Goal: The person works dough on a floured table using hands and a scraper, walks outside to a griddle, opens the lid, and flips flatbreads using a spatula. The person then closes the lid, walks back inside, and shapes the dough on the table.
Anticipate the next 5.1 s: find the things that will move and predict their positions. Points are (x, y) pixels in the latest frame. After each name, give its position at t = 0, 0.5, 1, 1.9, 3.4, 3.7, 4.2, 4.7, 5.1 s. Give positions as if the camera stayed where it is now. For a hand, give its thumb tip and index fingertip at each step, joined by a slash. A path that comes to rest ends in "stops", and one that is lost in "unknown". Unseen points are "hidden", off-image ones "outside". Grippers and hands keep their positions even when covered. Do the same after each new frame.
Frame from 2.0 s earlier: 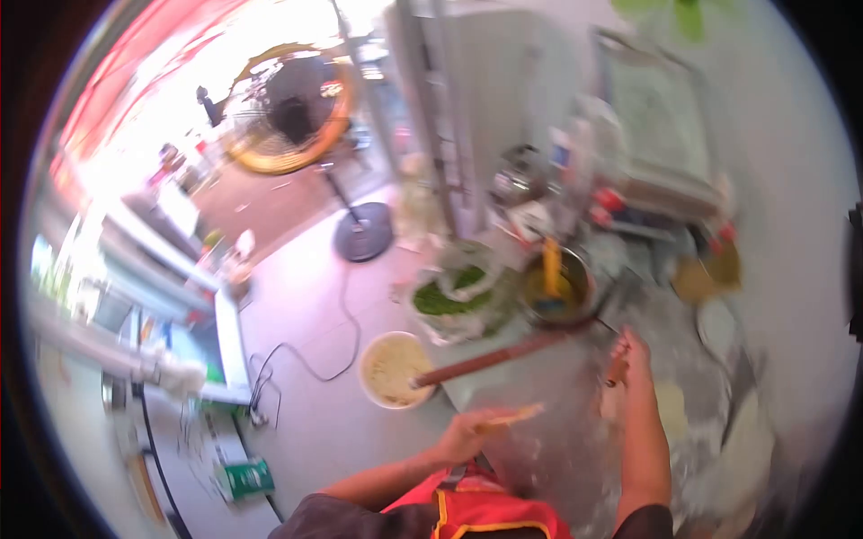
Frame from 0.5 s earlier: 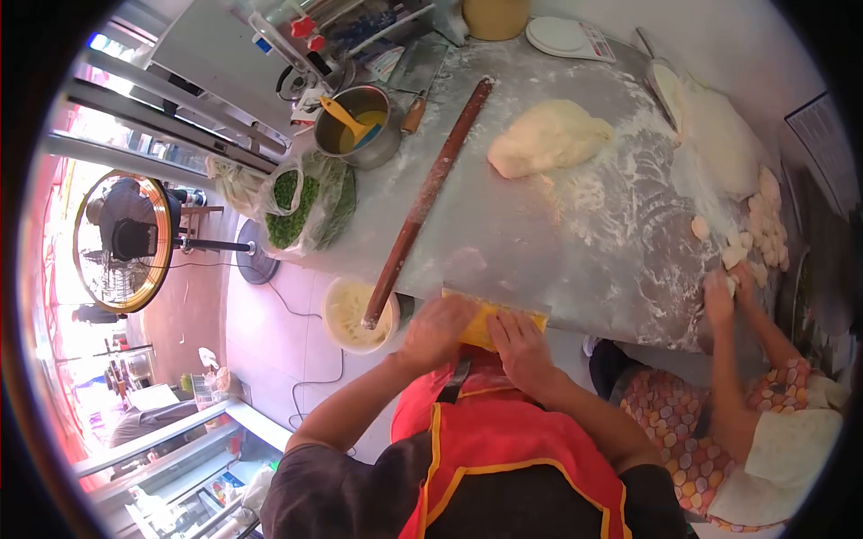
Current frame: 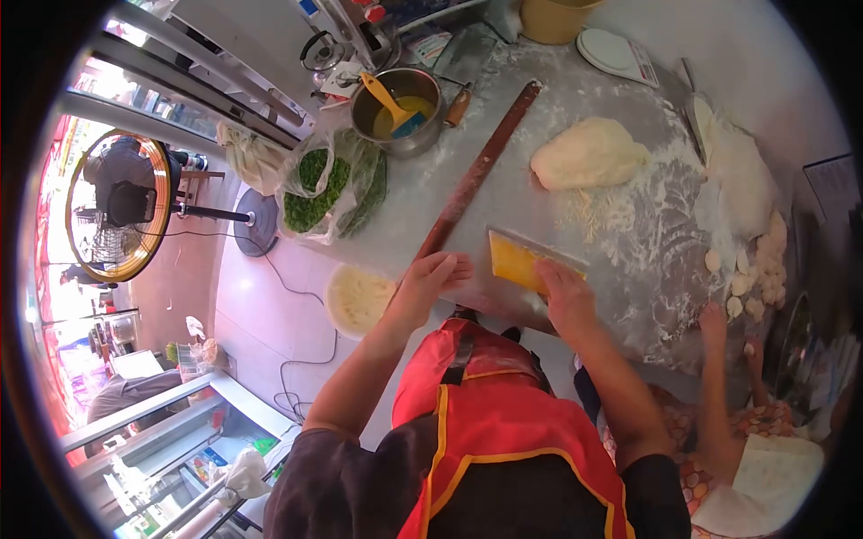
yellow dough scraper: (531, 261) (589, 269) (621, 296) (538, 163) (596, 185) (591, 124) (613, 277) (622, 158) (645, 250)
large piece of dough: (588, 154) (588, 154) (604, 154) (593, 142) (611, 138) (599, 98) (601, 108) (595, 113) (596, 114)
long wooden rolling pin: (467, 189) (467, 189) (467, 189) (465, 127) (443, 138) stops
left hand: (451, 254)/(463, 254) (533, 191)/(515, 170) (627, 142)/(601, 105) (424, 195)/(413, 174) (615, 150)/(626, 120) (606, 101)/(607, 80) (614, 102)/(603, 74) (621, 100)/(604, 83) (622, 101)/(602, 84)
right hand: (551, 288)/(542, 263) (610, 314)/(612, 283) (627, 339)/(637, 311) (563, 192)/(562, 175) (612, 197)/(606, 174) (608, 133)/(599, 117) (627, 288)/(628, 267) (643, 171)/(637, 154) (661, 259)/(657, 240)

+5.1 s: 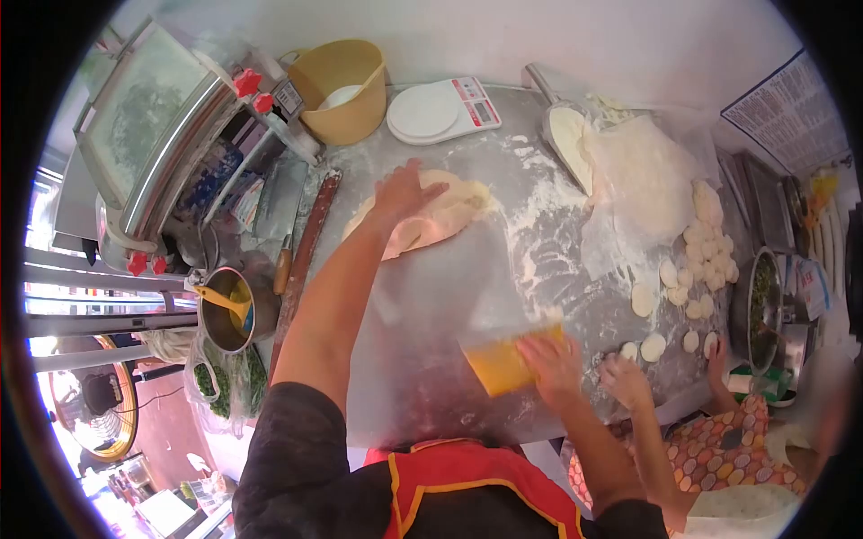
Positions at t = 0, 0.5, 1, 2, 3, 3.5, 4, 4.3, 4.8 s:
yellow dough scraper: (510, 361) (465, 295) (553, 213) (362, 246) (342, 363) (490, 278) (546, 240) (406, 401) (506, 276)
large piece of dough: (421, 214) (417, 218) (412, 281) (408, 312) (426, 314) (409, 323) (418, 324) (418, 314) (417, 325)
left hand: (443, 187)/(420, 169) (445, 200)/(424, 182) (454, 348)/(444, 301) (418, 372)/(401, 341) (439, 375)/(433, 347) (434, 386)/(436, 355) (431, 381)/(427, 354) (406, 380)/(404, 360) (402, 376)/(397, 356)
right hand: (534, 361)/(523, 344) (487, 291)/(473, 275) (556, 234)/(564, 207) (390, 256)/(351, 226) (378, 378)/(355, 365) (496, 299)/(509, 272) (545, 288)/(557, 264) (451, 402)/(435, 405) (516, 302)/(529, 280)

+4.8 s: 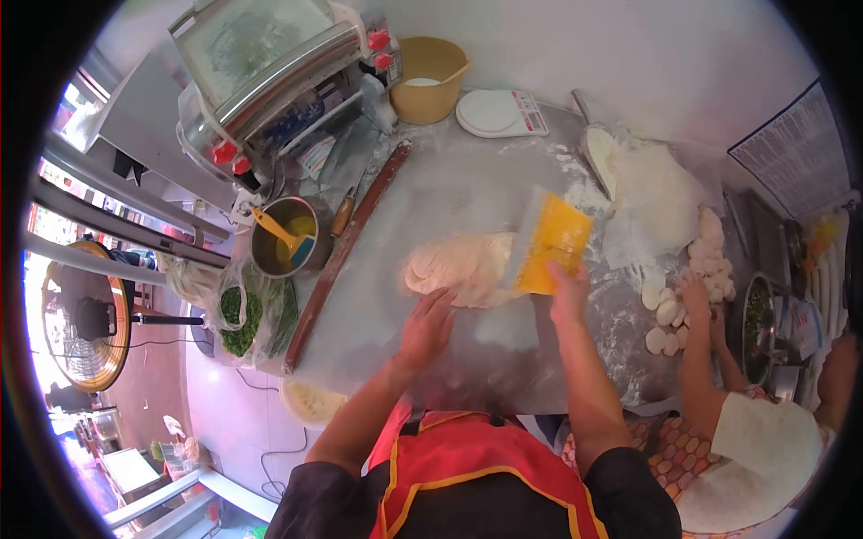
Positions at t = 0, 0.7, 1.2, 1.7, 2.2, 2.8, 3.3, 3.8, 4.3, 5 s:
yellow dough scraper: (549, 243) (544, 140) stops
large piece of dough: (475, 268) (483, 265) (489, 286) (398, 266) (398, 267) (441, 275) (468, 283) (483, 283) stops
long wooden rolling pin: (340, 252) (340, 252) (340, 252) (340, 252) (340, 252) (340, 252) (340, 252) (340, 252) (346, 227) (358, 219)
left hand: (452, 314)/(452, 293) (439, 274)/(420, 244) (464, 314)/(457, 304) (385, 304)/(383, 289) (375, 317)/(357, 300) (442, 290)/(444, 280) (373, 266)/(352, 245) (411, 257)/(389, 234) (313, 294)/(300, 285) (319, 293)/(307, 287)
right hand: (557, 261)/(567, 247) (555, 181)/(553, 181) (522, 265)/(524, 257) (430, 225)/(429, 210) (465, 332)/(454, 303) (456, 260)/(464, 246) (485, 273)/(504, 247) (483, 255)/(493, 231) (357, 352)/(345, 320) (399, 200)/(418, 170)

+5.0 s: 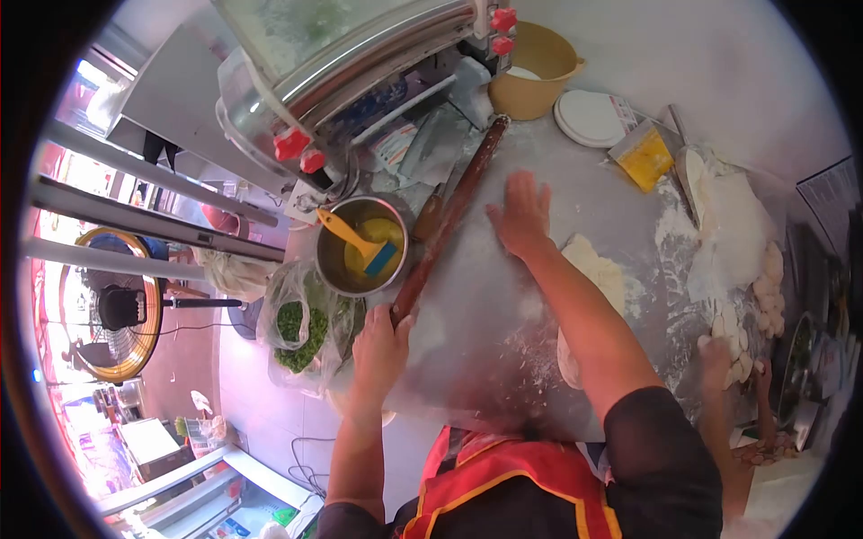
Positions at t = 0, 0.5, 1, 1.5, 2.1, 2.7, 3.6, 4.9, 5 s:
large piece of dough: (591, 303) (591, 303) (592, 318) (609, 351) (603, 293) (601, 295) (609, 282) (605, 309) (603, 333)
left hand: (410, 323)/(393, 312) (490, 376)/(475, 334) (550, 289)/(533, 269) (609, 339)/(609, 313) (605, 241)/(605, 224) (601, 283)/(602, 263) (615, 281)/(612, 258) (610, 289)/(605, 275) (613, 331)/(612, 308)
right hand: (496, 209)/(519, 177) (639, 313)/(656, 299) (615, 265)/(609, 261) (623, 362)/(624, 341) (618, 233)/(623, 228) (605, 280)/(611, 256) (622, 276)/(624, 255) (631, 324)/(628, 309) (631, 364)/(631, 344)

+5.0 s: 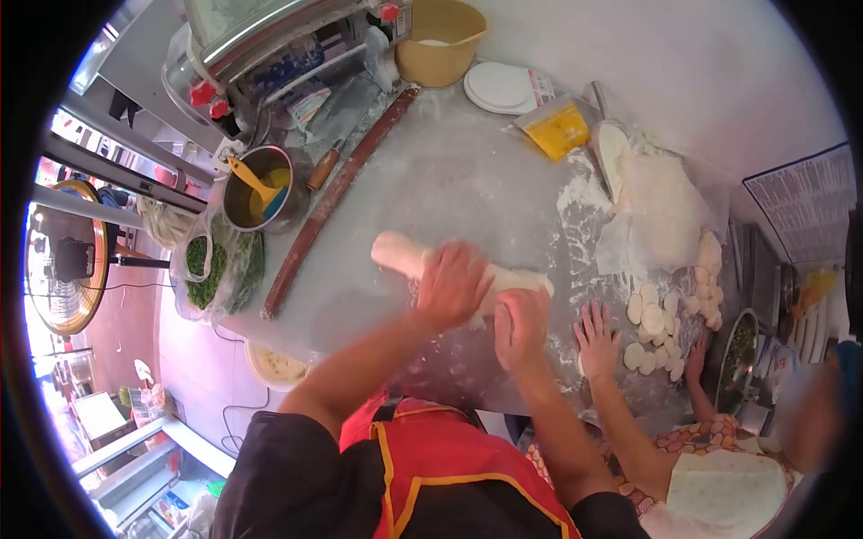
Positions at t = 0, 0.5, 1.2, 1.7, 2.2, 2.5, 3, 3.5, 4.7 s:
large piece of dough: (464, 276) (469, 237) (449, 225) (453, 245) (459, 232) (459, 243) (459, 281) (468, 287) (465, 296)
left hand: (485, 280)/(485, 256) (494, 214)/(488, 200) (435, 211)/(428, 200) (437, 239)/(443, 223) (472, 210)/(468, 201) (458, 243)/(459, 236) (480, 176)/(469, 144) (506, 258)/(517, 230) (473, 257)/(479, 235)
right hand: (498, 313)/(500, 293) (513, 217)/(516, 213) (455, 213)/(469, 193) (458, 275)/(465, 247) (477, 217)/(482, 207) (481, 256)/(482, 241) (471, 331)/(487, 313) (560, 293)/(582, 280) (513, 276)/(519, 257)

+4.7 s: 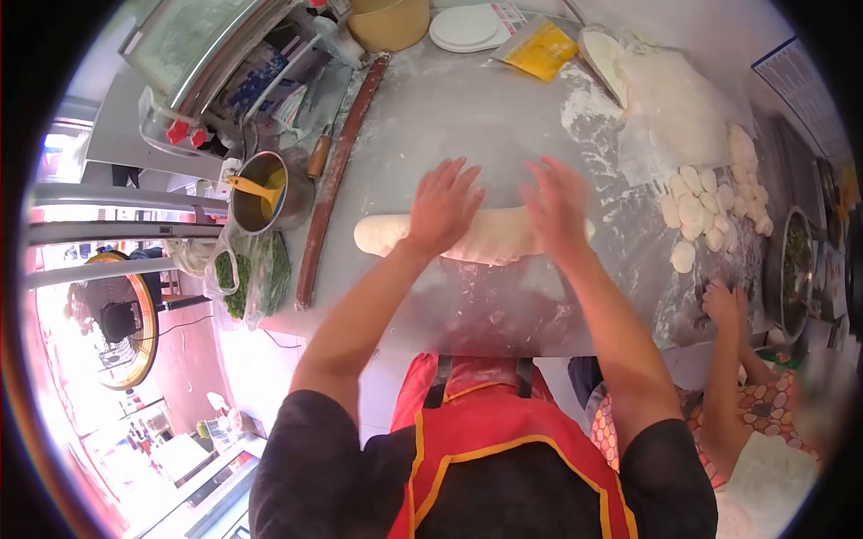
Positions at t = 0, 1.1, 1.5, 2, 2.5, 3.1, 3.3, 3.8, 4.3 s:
large piece of dough: (477, 234) (458, 218) (466, 217) (488, 211) (479, 238) (488, 220) (483, 219) (468, 227) (454, 216)
left hand: (476, 191)/(476, 168) (390, 214)/(379, 189) (473, 237)/(473, 191) (499, 202)/(496, 163) (504, 279)/(504, 237) (496, 251)/(500, 223) (479, 194)/(473, 170) (474, 238)/(465, 202) (389, 228)/(367, 200)
right hand: (523, 201)/(525, 179) (379, 359)/(370, 324) (479, 302)/(470, 267) (566, 193)/(574, 159) (538, 278)/(560, 244) (572, 241)/(576, 220) (504, 186)/(513, 161) (463, 229)/(475, 188) (543, 96)/(552, 94)

